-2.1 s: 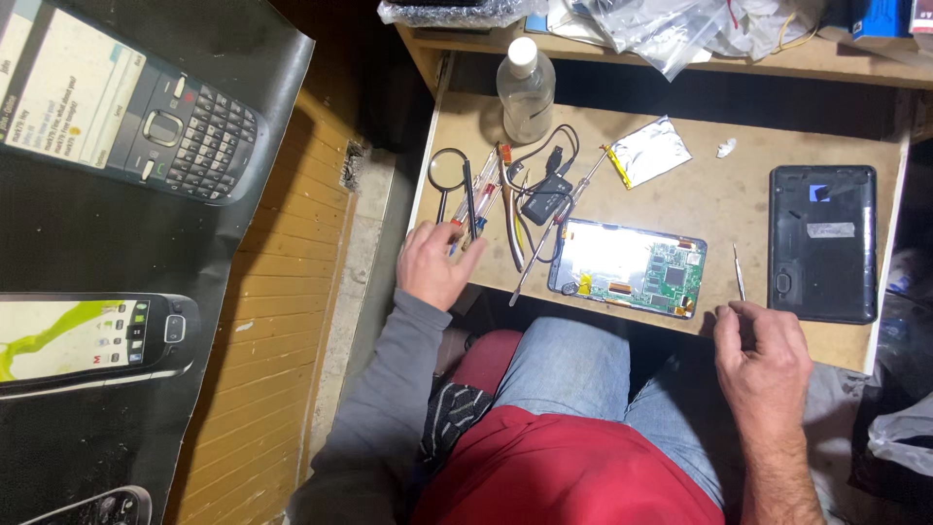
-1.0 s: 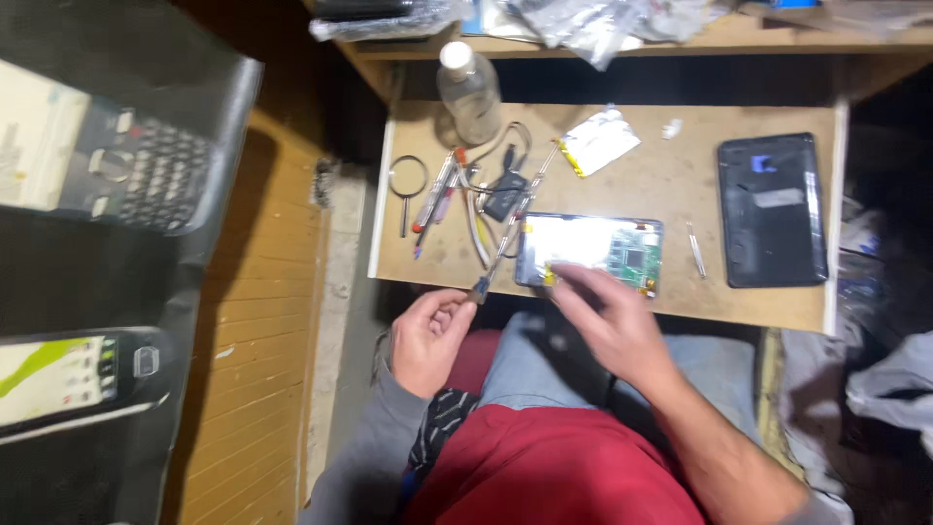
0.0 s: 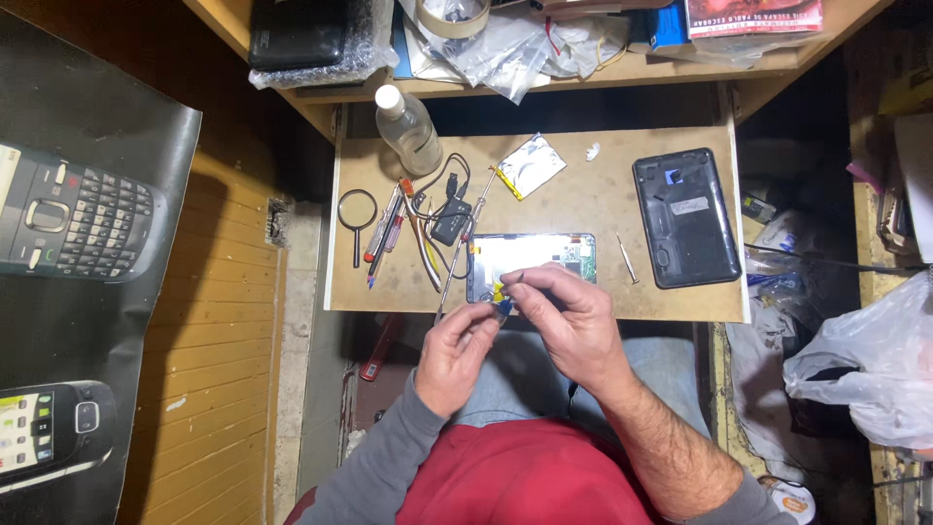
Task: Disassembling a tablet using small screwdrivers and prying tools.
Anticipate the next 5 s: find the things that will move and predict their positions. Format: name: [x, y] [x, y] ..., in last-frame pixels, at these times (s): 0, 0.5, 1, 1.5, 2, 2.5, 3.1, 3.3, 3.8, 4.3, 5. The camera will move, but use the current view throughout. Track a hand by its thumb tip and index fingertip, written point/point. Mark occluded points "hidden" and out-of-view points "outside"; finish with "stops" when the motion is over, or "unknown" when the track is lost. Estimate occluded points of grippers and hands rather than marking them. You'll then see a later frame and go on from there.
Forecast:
blue and yellow handled screwdriver: [503, 306] [563, 304] [617, 303] [611, 266] [422, 302] hidden hidden hidden [435, 249] [418, 250] [396, 253]
left hand: [493, 322]/[500, 309] [524, 336]/[531, 324] [609, 293]/[616, 291] [603, 253]/[618, 260] [429, 316]/[426, 314] [448, 297]/[436, 306] [380, 261]/[366, 264] [380, 269]/[367, 276] [445, 254]/[437, 245] [384, 238]/[380, 234] [401, 254]/[390, 252]
right hand: [513, 284]/[505, 279] [523, 310]/[516, 301] [610, 310]/[621, 291] [616, 274]/[619, 258] [506, 288]/[503, 279] [470, 302]/[472, 295] [487, 299]/[486, 294] [491, 301]/[490, 296] [498, 292]/[499, 288] [520, 304]/[521, 300] [512, 317]/[512, 308]

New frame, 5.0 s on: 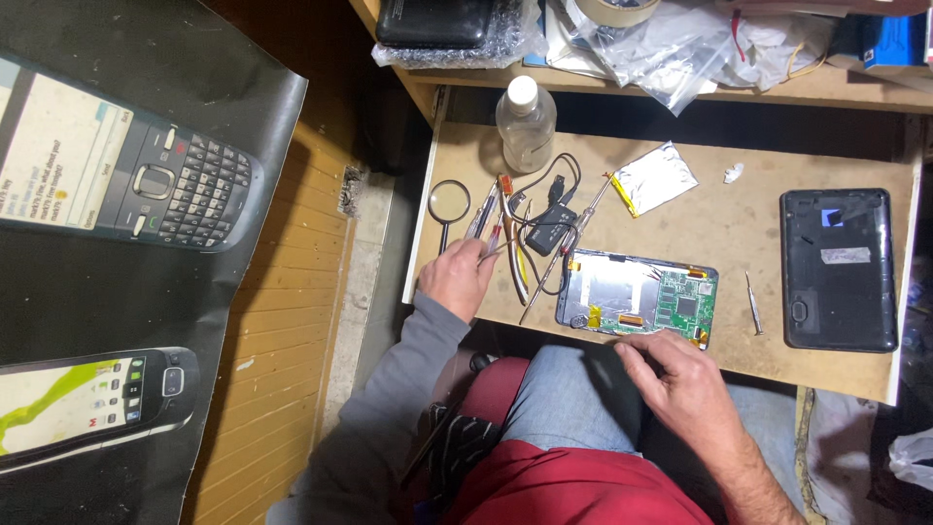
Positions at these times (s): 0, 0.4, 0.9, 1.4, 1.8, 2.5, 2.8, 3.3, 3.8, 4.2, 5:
blue and yellow handled screwdriver: [490, 255] [491, 271] [483, 370] [509, 363] [502, 317] [486, 259] [484, 272] stops
dark red handled screwdriver: [493, 238] [488, 255] [530, 331] [558, 329] [679, 347] [833, 332] [814, 300] [801, 298] [784, 272] [788, 253] [784, 282]
left hand: [494, 257]/[482, 253] [490, 270]/[474, 275] [520, 351]/[517, 341] [550, 345]/[548, 335] [527, 309]/[525, 294] [502, 264]/[478, 239] [657, 326]/[663, 311] [757, 362]/[776, 339] [720, 268]/[727, 265] [732, 270]/[744, 262] [750, 345]/[752, 304]
right hand: [621, 356]/[620, 344] [616, 360]/[617, 349] [559, 306]/[549, 293] [580, 304]/[572, 304] [688, 321]/[661, 320] [809, 331]/[814, 311] [807, 300]/[810, 286] [790, 300]/[792, 285] [782, 267]/[785, 258] [771, 251]/[775, 246] [780, 282]/[784, 269]

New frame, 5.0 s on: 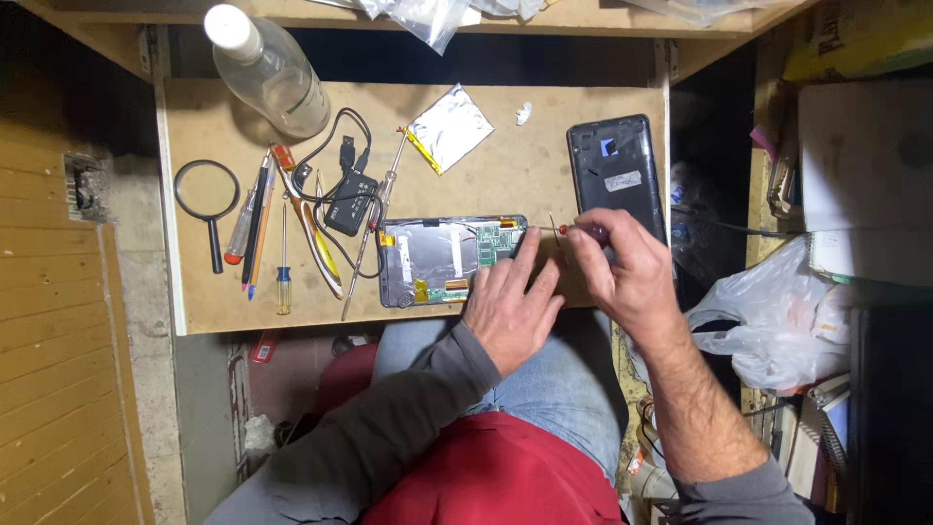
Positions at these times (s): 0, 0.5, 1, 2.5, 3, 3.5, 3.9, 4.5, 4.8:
dark red handled screwdriver: [576, 230] [578, 244] [579, 242] [564, 221] [544, 221] [536, 227] [527, 226] hidden hidden
left hand: [560, 295]/[556, 255] [562, 304]/[548, 255] [564, 305]/[547, 254] [559, 314]/[539, 277] [556, 314]/[537, 280] [553, 317]/[533, 296] [553, 318]/[542, 281] [547, 322]/[533, 306] [546, 322]/[538, 298]
right hand: [573, 232]/[575, 218] [573, 245]/[575, 233] [572, 245]/[574, 231] [549, 220]/[564, 216] [557, 226]/[561, 222] [553, 230]/[559, 226] [549, 227]/[560, 228] [553, 232]/[550, 229] [541, 243]/[535, 241]

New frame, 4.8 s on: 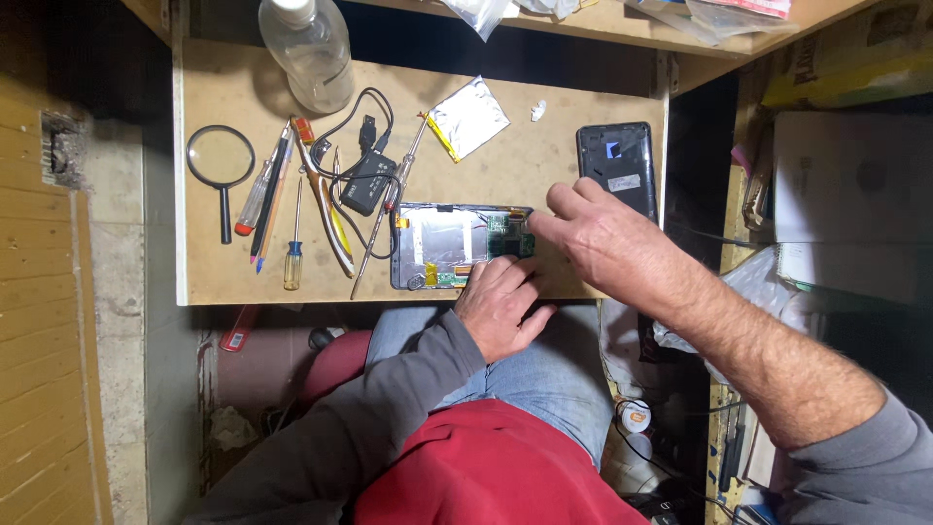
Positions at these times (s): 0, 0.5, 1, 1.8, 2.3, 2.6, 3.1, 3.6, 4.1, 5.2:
dark red handled screwdriver: hidden hidden [545, 218] [590, 240] [569, 313] [567, 326] [531, 323] [523, 284] [481, 237] hidden
left hand: [552, 307]/[545, 284] [553, 310]/[538, 291] [552, 311]/[539, 290] [550, 301]/[555, 282] [565, 292]/[566, 298] [574, 301]/[580, 305] [537, 301]/[554, 299] [522, 292]/[538, 291] [479, 238]/[495, 236] [518, 287]/[521, 277]
right hand: [554, 230]/[547, 229] [567, 217]/[562, 218] [572, 223]/[569, 216] [592, 252]/[594, 245] [551, 321]/[556, 309] [538, 335]/[549, 321] [520, 333]/[527, 315] [574, 257]/[579, 251] [576, 260]/[576, 243] [572, 224]/[571, 221]

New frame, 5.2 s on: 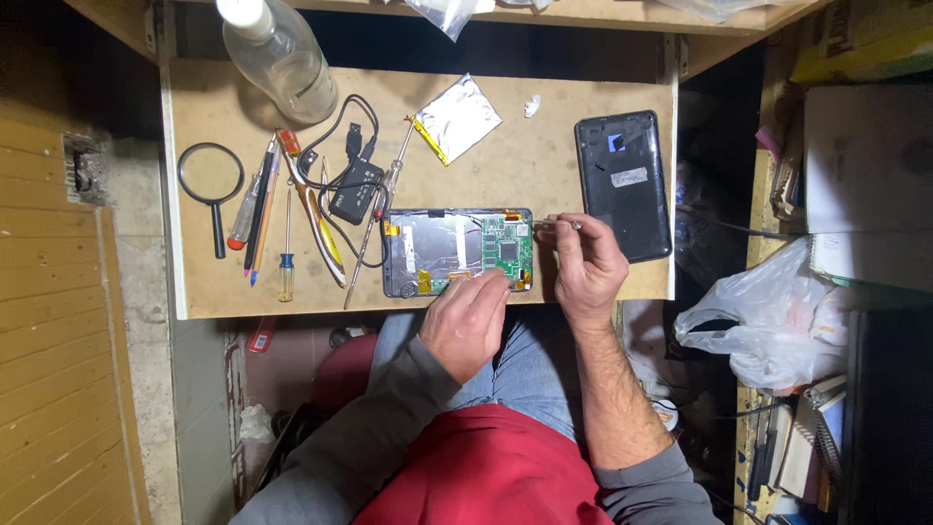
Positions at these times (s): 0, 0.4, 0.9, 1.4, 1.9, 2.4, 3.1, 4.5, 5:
right hand: [565, 223]/[565, 220] [564, 220]/[565, 218] [562, 220]/[563, 216] [558, 222]/[560, 220] [555, 222]/[557, 221] [542, 214]/[548, 216] [550, 218]/[557, 217] stops

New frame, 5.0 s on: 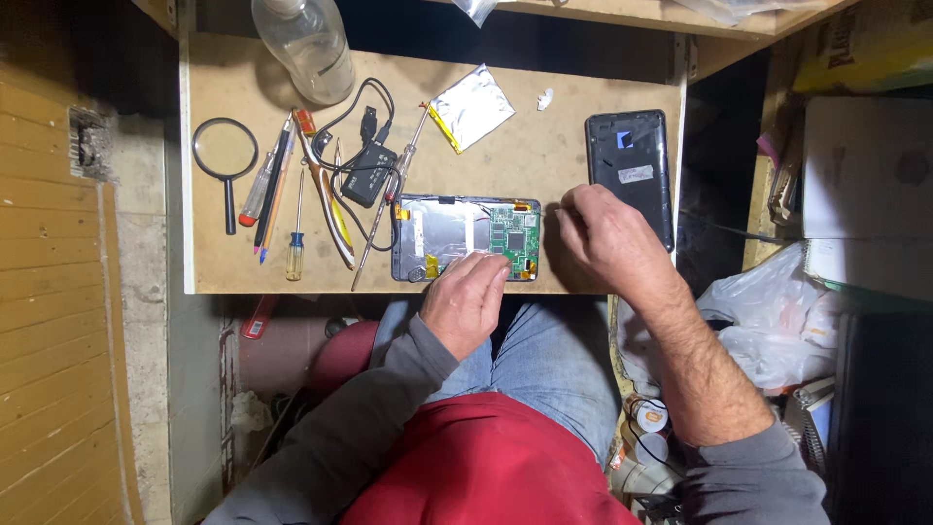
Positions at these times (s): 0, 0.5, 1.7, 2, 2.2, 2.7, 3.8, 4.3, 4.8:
small silver precision screwdriver: hidden [550, 195] [535, 194] [530, 192] [536, 188] hidden hidden hidden hidden
left hand: [505, 272]/[512, 264] [503, 265]/[510, 256] [498, 263]/[504, 255] [496, 262]/[502, 253] [497, 261]/[502, 253] [497, 263]/[507, 256] [494, 264]/[502, 257] [499, 264]/[509, 257] [532, 297]/[536, 282]
right hand: [560, 215]/[562, 207] [547, 218]/[545, 206] [536, 221]/[543, 221] [537, 218]/[544, 214] [541, 222]/[549, 211] [666, 205]/[669, 205] [650, 199]/[656, 193] [693, 206]/[697, 183] [662, 281]/[651, 265]

